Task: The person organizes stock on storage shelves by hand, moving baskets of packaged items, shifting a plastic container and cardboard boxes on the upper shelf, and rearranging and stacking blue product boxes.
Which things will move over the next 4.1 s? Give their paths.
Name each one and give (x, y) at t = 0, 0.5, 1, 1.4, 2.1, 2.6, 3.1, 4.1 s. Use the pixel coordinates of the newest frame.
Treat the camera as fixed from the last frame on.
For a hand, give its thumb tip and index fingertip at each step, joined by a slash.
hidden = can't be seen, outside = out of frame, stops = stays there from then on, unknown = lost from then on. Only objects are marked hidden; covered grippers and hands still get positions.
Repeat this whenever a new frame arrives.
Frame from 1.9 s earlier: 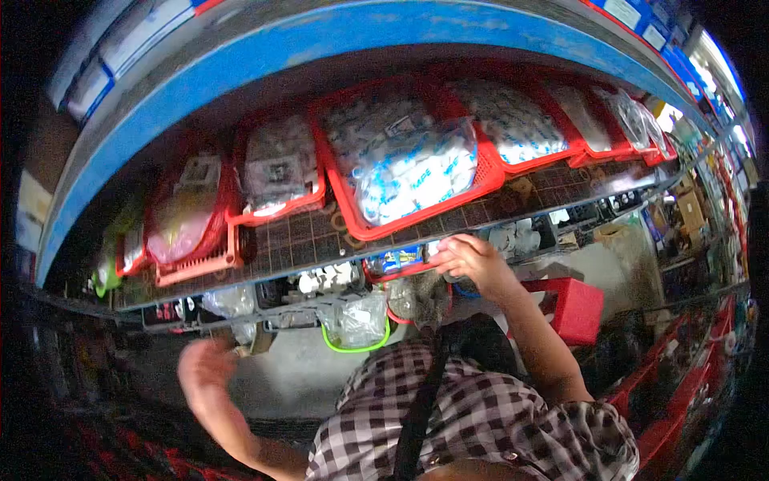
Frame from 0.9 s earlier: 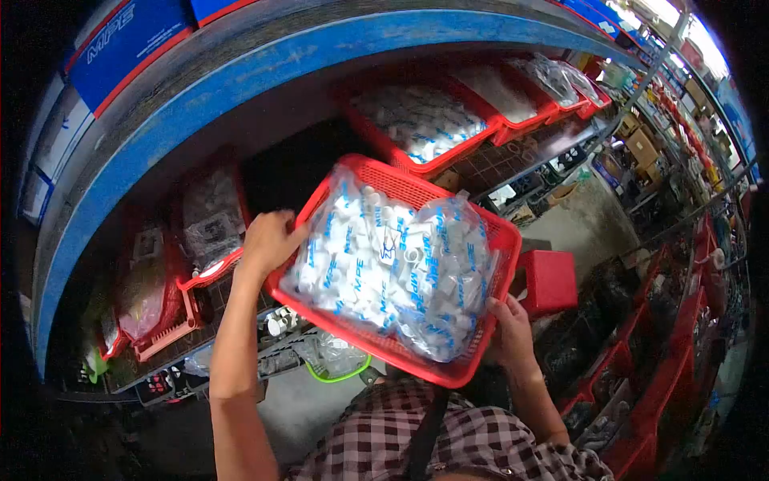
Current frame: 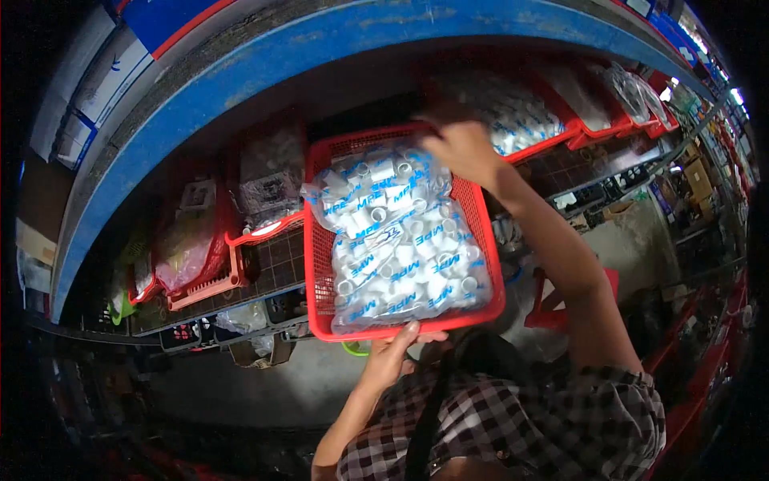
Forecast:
large red basket of bagged fittings: (400, 234) (389, 135) (375, 142) stops
small red basket of white fittings: (269, 186) (269, 186) (269, 186) (269, 186) (297, 275) (342, 307) (289, 336) (280, 241)
left hand: (410, 321)/(431, 325) (413, 164)/(429, 173) (395, 286)/(398, 281) (291, 340)/(290, 326) (215, 330)/(218, 327) (282, 252)/(271, 235) (222, 353)/(228, 353) (276, 311)/(302, 312)
right hand: (429, 137)/(423, 126) (515, 158)/(523, 149) (503, 151)/(515, 137) (431, 216)/(428, 216) (328, 332)/(330, 338) (407, 363)/(403, 376) (350, 306)/(363, 294) (298, 318)/(284, 304)

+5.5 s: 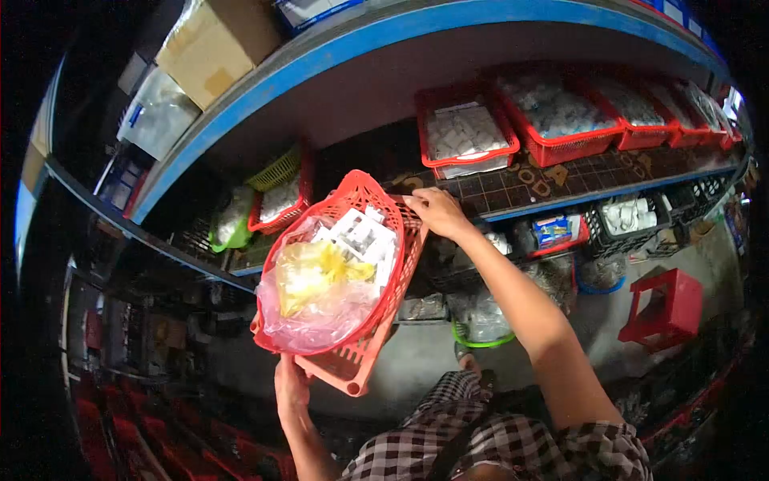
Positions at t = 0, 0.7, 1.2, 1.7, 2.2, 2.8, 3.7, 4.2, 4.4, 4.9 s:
pink tray with oval red basket of bags: (339, 279) (401, 248) (365, 201) (365, 167) stops
stacked green and red baskets: (281, 192) (281, 192) (281, 192) (278, 207) (263, 265) (258, 268) (262, 210) (270, 191) stops
green basin with white bag: (233, 219) (233, 219) (233, 219) (233, 219) (233, 219) (233, 219) (227, 218) (236, 219) (235, 249) (235, 273)
left hand: (280, 344)/(302, 351) (298, 236)/(307, 239) (260, 219)/(286, 231) (270, 237)/(287, 244) (248, 310)/(263, 316) (229, 292)/(232, 296) (221, 231)/(229, 232) (227, 245)/(239, 250) (226, 283)/(238, 287) (245, 309)/(264, 313)
right hand: (409, 201)/(416, 195) (506, 292)/(505, 292) (363, 273)/(368, 265) (354, 227)/(345, 237) (279, 209)/(282, 200) (289, 244)/(296, 248) (284, 240)/(286, 241) (289, 213)/(287, 224) (284, 254)/(286, 265) (250, 295)/(260, 310)

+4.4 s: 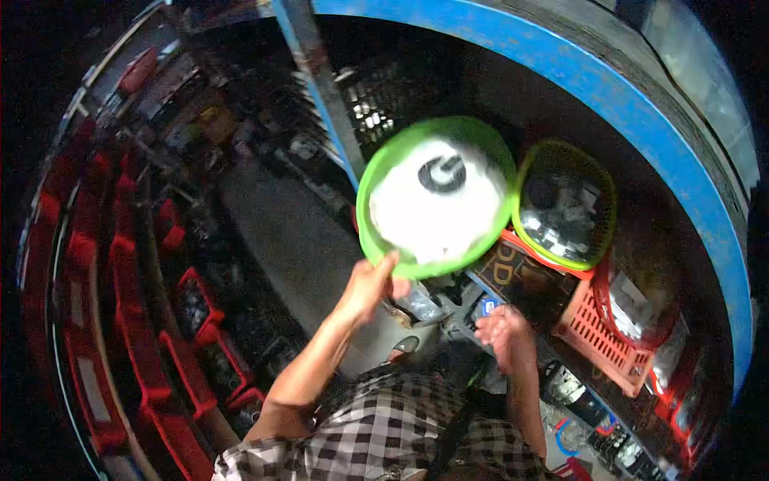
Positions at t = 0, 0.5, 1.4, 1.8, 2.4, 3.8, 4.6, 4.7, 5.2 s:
green basin with white bag: (435, 198) (427, 244) (389, 286) (402, 232) (442, 173) (476, 143) stops
left hand: (394, 251)/(404, 270) (415, 348)/(429, 360) (283, 274)/(307, 271) (343, 305)/(338, 281) (398, 213)/(411, 218) (380, 250)/(400, 247) (373, 387)/(366, 378) (381, 392)/(376, 384) (361, 396)/(354, 384)
right hand: (509, 307)/(492, 311) (430, 323)/(411, 328) (478, 299)/(471, 295) (462, 163)/(454, 146) (543, 273)/(553, 259) (529, 235)/(546, 238) (534, 248)/(537, 235) (531, 252)/(537, 237) (541, 329)/(544, 320)

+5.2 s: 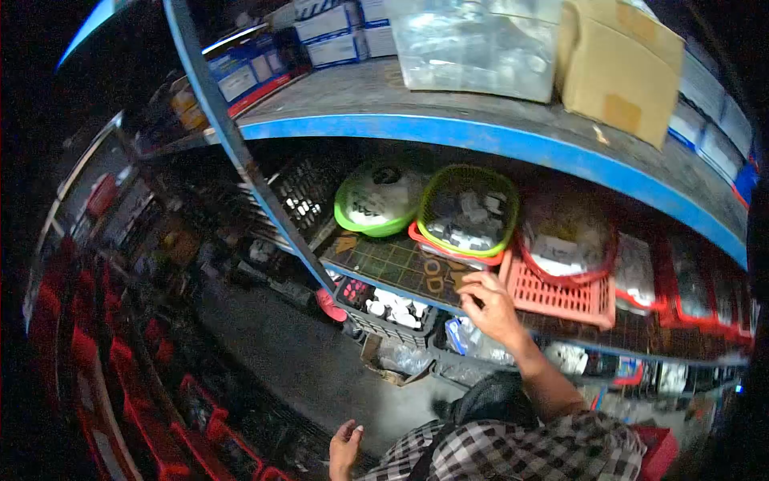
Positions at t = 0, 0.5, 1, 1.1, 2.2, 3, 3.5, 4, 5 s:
clear plastic container: (475, 42) (466, 33) (406, 27) (383, 32) (326, 64) (319, 46) stops
brown cardboard box: (619, 70) (619, 70) (619, 70) (619, 70) (619, 70) (619, 70) (606, 58) (612, 59) (549, 57)
left hand: (360, 428)/(353, 422) (339, 426)/(333, 418) (248, 351)/(246, 327) (221, 344)/(199, 292) (352, 100)/(214, 89) (360, 389)/(360, 375) (317, 437)/(318, 426) (362, 401)/(365, 386) (275, 467)/(526, 73)
right hand: (466, 298)/(465, 291) (423, 4)/outside unknown

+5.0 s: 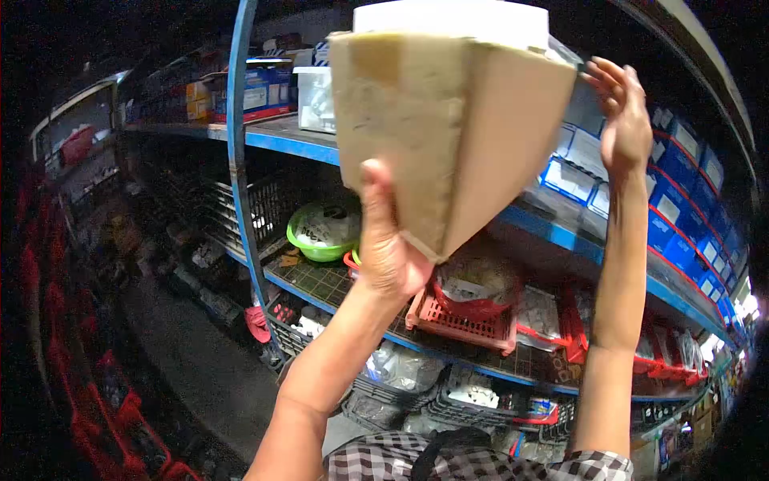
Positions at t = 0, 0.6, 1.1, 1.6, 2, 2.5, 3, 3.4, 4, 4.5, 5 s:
pink tray with oval red basket of bags: (471, 295) (471, 295) (471, 295) (471, 295) (478, 290) (481, 298) (481, 289) (469, 288) (474, 299) (476, 350) (454, 356)
brown cardboard box: (445, 132) (442, 118) (408, 133) (419, 130) (427, 129) stops
left hand: (353, 169)/(419, 134) (347, 338)/(351, 324) (322, 381)/(314, 368) (325, 412)/(318, 399) (379, 404)/(375, 392) (413, 408)/(409, 398) (406, 405)/(403, 396) (417, 309)/(399, 304) (424, 334)/(413, 343) (454, 450)/(449, 447) (349, 355)/(403, 372)
right hand: (630, 73)/(596, 59) (440, 120)/(448, 75) (416, 104)/(426, 70) (441, 339)/(442, 326) (466, 342)/(470, 331) (456, 351)/(466, 345) (469, 340)/(475, 332) (493, 340)/(507, 330) (506, 361)/(515, 352) (519, 407)/(527, 401) (536, 392)/(525, 389)

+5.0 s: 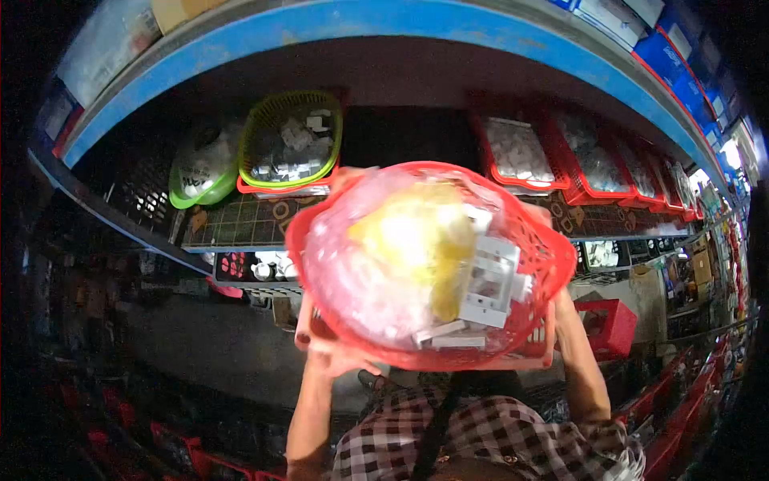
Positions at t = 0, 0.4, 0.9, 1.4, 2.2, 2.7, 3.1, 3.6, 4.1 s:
pink tray with oval red basket of bags: (427, 265) (381, 293) (404, 221) (444, 170) (455, 171) stops
large red basket of bagged fittings: (640, 174) (640, 174) (640, 174) (640, 174) (640, 174) (640, 174) (640, 174) (640, 174) (662, 209)
left hand: (294, 325)/(370, 305) (282, 377)/(303, 356) (369, 304)/(381, 291) (451, 208)/(450, 207) (488, 317)/(484, 320) (602, 301)/(596, 303) (620, 264)/(612, 268) (643, 242)/(638, 248) (662, 254)/(658, 254)
right hand: (547, 273)/(530, 266) (455, 192)/(435, 202) (590, 218)/(583, 211) (558, 313)/(557, 305) (574, 356)/(573, 347) (627, 345)/(627, 338) (636, 316)/(634, 312) (667, 220)/(669, 210) (676, 254)/(674, 249)

